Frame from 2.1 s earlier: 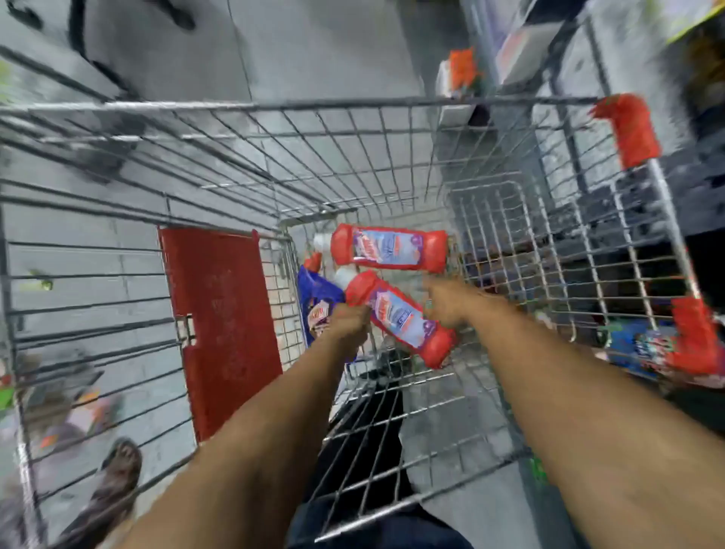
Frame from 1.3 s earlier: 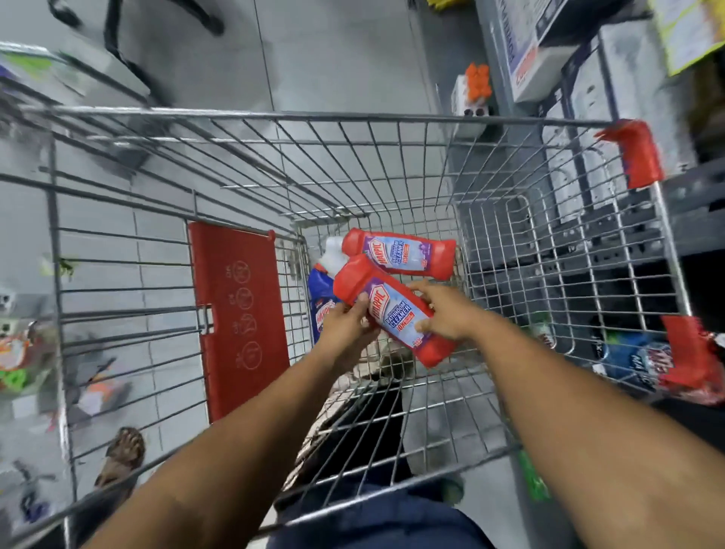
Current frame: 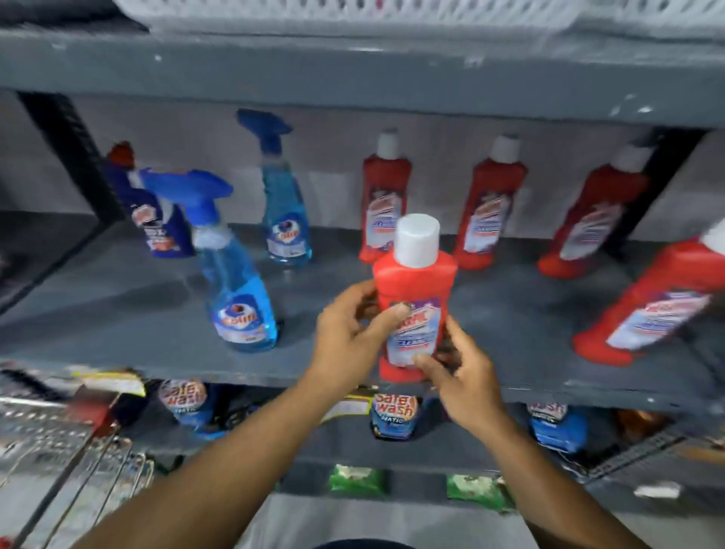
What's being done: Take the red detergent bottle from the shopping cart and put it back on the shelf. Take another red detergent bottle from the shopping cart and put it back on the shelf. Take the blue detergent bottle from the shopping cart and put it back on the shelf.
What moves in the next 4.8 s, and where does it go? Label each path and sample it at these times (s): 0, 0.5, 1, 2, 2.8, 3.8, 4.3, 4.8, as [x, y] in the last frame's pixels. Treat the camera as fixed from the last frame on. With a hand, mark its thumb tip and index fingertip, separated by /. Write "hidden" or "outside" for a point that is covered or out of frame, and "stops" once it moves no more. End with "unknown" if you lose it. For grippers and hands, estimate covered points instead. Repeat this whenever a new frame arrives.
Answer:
red Harpic bottle with white cap: [412, 308] [537, 291] [514, 312] [514, 312] [514, 312] [514, 312] [514, 312] hidden
red Harpic bottle with white cap: outside outside outside outside outside [426, 293] [463, 312] [463, 312]
left hand: [405, 308]/[399, 288] [529, 287]/[511, 271] [232, 411]/[232, 403] outside outside [425, 288]/[412, 266] [313, 337]/[308, 314] outside
right hand: [415, 356]/[428, 310] [516, 339]/[531, 297] [418, 410]/[419, 386] outside outside [397, 354]/[419, 323] [385, 408]/[406, 383] outside

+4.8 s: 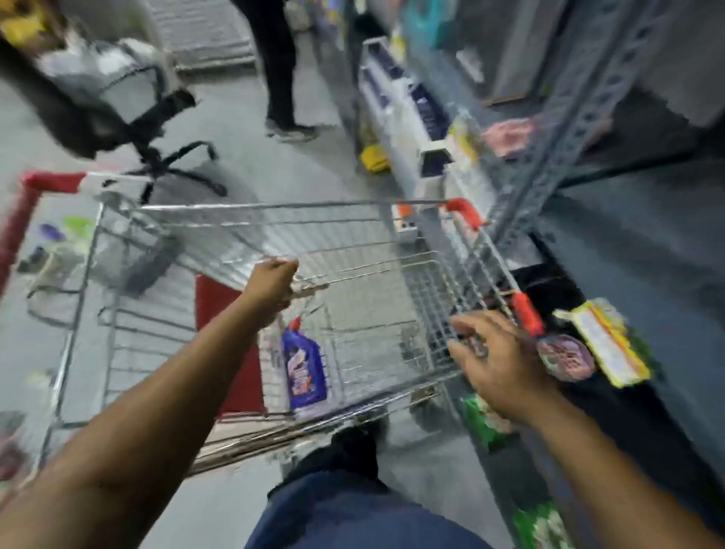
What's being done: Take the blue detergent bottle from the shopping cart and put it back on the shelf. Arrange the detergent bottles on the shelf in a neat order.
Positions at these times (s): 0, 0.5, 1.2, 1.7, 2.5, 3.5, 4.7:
blue Harpic bottle with orange cap: [302, 367] [302, 367] [304, 339] [408, 274] outside [695, 266] [695, 266]
left hand: [297, 263]/[298, 274] [289, 308]/[282, 312] [301, 303]/[299, 303] [398, 247]/[406, 223] outside [616, 295]/[654, 254] outside
right hand: [455, 342]/[451, 328] [302, 367]/[312, 360] [303, 363]/[315, 355] [400, 315]/[418, 290] outside [661, 349]/outside unknown

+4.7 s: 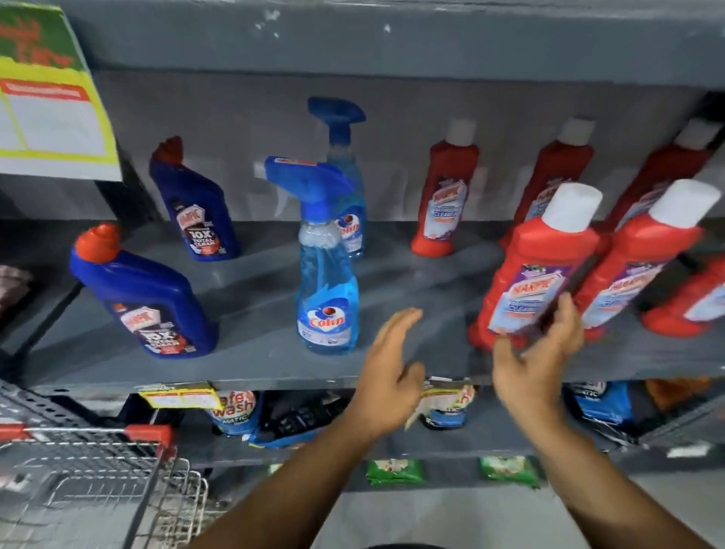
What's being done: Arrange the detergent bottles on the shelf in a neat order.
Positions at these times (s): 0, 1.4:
red Harpic bottle with white cap: [629, 269] [647, 279]
left hand: [411, 368]/[420, 316] [585, 370]/[569, 316]
right hand: [504, 341]/[556, 302] [600, 360]/[595, 308]

